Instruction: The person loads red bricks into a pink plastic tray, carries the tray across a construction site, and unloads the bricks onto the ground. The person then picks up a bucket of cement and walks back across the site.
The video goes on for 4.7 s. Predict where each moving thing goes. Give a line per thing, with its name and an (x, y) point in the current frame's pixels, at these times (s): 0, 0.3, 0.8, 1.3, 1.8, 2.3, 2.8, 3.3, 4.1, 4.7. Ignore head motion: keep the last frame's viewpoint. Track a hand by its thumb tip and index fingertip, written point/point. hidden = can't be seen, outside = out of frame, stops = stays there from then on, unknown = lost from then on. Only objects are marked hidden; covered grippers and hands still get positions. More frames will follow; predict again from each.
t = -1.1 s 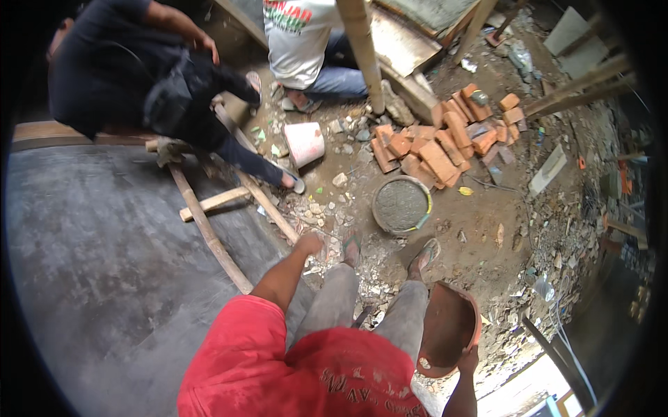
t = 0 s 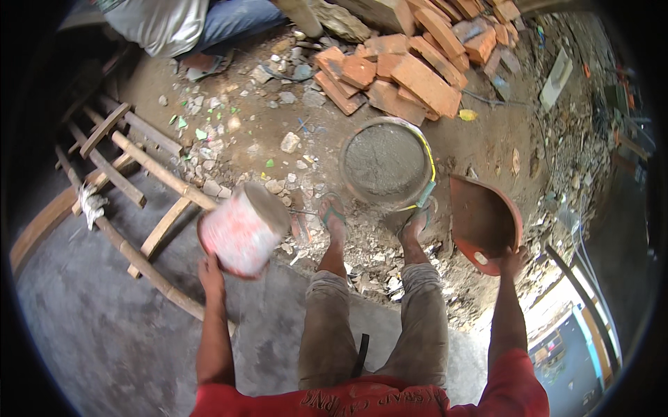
pink plastic scoop tray: (484, 223) (499, 201) (499, 201) (499, 201) (499, 201) (499, 201) (499, 201) (499, 201) (516, 320) (456, 361)
worn pink bucket: (243, 229) (249, 312) (244, 318) (231, 315) (249, 320) (237, 318) (261, 314) (297, 264) (570, 221) (587, 305)
bucket of wet cement: (386, 164) (386, 162) (335, 148) (276, 108) (279, 111) (279, 111) (279, 111) (279, 111) hidden hidden
wooden-handled trowel: hidden hidden hidden (239, 281) (242, 273) (218, 148) (246, 130) (246, 130) hidden hidden
left hand: (212, 253)/(215, 259) (266, 328)/(260, 334) (276, 341)/(267, 340) (283, 349)/(274, 346) (309, 354)/(303, 350) (298, 349)/(289, 341) (280, 334)/(270, 325) (228, 295)/(213, 291) (559, 217)/(557, 198) (584, 302)/(585, 293)
right hand: (507, 246)/(514, 247) (417, 169)/(410, 177) (346, 109)/(346, 133) (279, 99)/(291, 110) (222, 283)/(228, 255) (185, 180)/(191, 152) (422, 270)/(428, 262) (523, 185)/(532, 171) (497, 337)/(497, 338) (453, 376)/(447, 379)

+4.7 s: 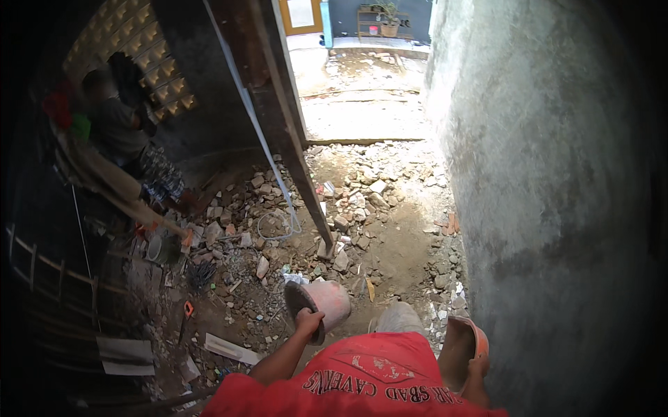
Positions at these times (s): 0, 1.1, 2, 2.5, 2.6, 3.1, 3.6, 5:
pink plastic scoop tray: (462, 349) (447, 140) (411, 97) (399, 51) (399, 59) (383, 83) (402, 70) (463, 86)
worn pink bucket: (318, 308) (327, 146) (320, 97) (317, 73) (319, 69) (338, 50) (386, 42) (434, 55)
left hand: (322, 315)/(315, 318) (324, 144)/(319, 148) (315, 93)/(311, 98) (314, 69)/(311, 73) (321, 66)/(318, 70) (337, 50)/(337, 50) (383, 39)/(383, 41) (434, 52)/(431, 53)
right hand: (471, 362)/(478, 359) (463, 161)/(467, 159) (416, 94)/(419, 95) (407, 56)/(409, 54) (406, 59)/(408, 59) (387, 74)/(392, 78) (404, 68)/(407, 71) (467, 81)/(468, 84)

